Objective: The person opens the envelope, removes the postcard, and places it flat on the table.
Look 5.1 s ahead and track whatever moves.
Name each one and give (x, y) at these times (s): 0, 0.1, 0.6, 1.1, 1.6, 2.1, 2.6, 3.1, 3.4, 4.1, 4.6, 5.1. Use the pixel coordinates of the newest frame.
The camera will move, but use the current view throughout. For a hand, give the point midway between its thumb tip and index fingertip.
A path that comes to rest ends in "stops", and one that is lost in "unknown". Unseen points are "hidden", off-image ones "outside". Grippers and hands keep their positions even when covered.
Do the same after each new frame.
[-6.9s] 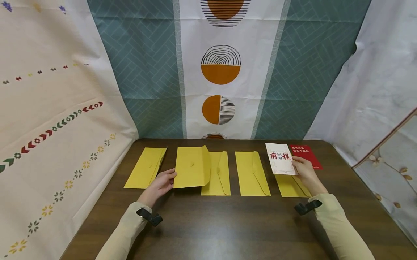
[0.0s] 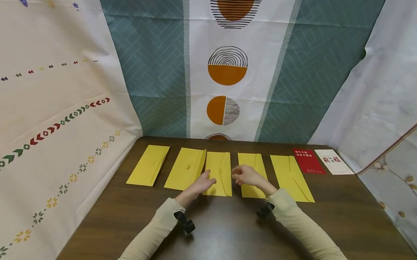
yellow envelope: (218, 173) (218, 173) (218, 173) (218, 176) (219, 172) (220, 169) (221, 169) (224, 168) stops
teal postcard with white text: hidden hidden hidden hidden hidden hidden hidden (232, 166) (232, 166) (235, 166) (239, 169) (243, 167)
right hand: (231, 175) (228, 176) (224, 186) (223, 189) (226, 185) (228, 175) (234, 169) (243, 163) (242, 164) (234, 175) (241, 173) (251, 165)

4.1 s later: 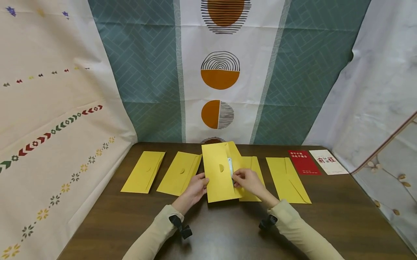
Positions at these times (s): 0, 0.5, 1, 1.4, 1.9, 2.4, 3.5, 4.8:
teal postcard with white text: (231, 170) (235, 172) (239, 169) (241, 169) (249, 165) (255, 163) (269, 162) (296, 167)
right hand: (230, 178) (236, 176) (246, 168) (248, 168) (258, 165) (263, 163) (278, 161) (303, 169)

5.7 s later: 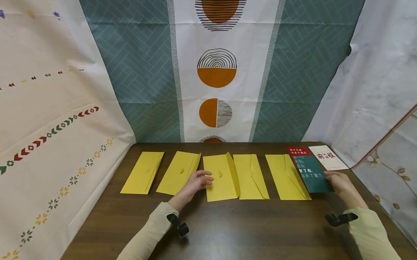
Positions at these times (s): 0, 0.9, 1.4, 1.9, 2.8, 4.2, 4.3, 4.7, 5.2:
left hand: (208, 176) (217, 176) (226, 176) (234, 175) (245, 177) (240, 183) (240, 183) (250, 186) (249, 185)

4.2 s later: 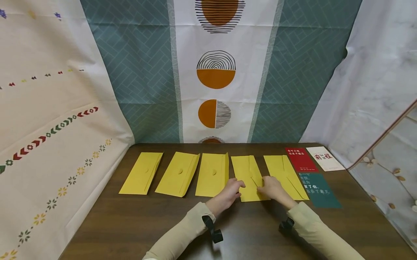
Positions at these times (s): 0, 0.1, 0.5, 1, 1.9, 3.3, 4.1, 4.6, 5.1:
yellow envelope: (248, 178) (248, 178) (252, 174) (251, 172) (248, 169) (249, 167) (251, 168) (253, 170) (249, 171)
left hand: (238, 183) (238, 183) (249, 186) (248, 185) (240, 174) (235, 172) (234, 174) stops
right hand: (259, 188) (260, 188) (259, 185) (260, 178) (262, 169) (263, 168) (258, 169) (260, 169) (268, 165)

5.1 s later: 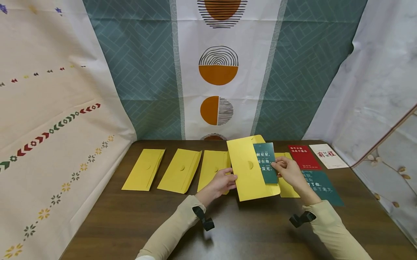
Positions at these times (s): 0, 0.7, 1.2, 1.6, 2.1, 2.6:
teal postcard with white text: (266, 163) (270, 161) (275, 159) (281, 157) (289, 157) (296, 158)
left hand: (237, 174) (244, 177) (245, 183) stops
right hand: (271, 162) (275, 163) (282, 162) (290, 159) (299, 160) (307, 161)

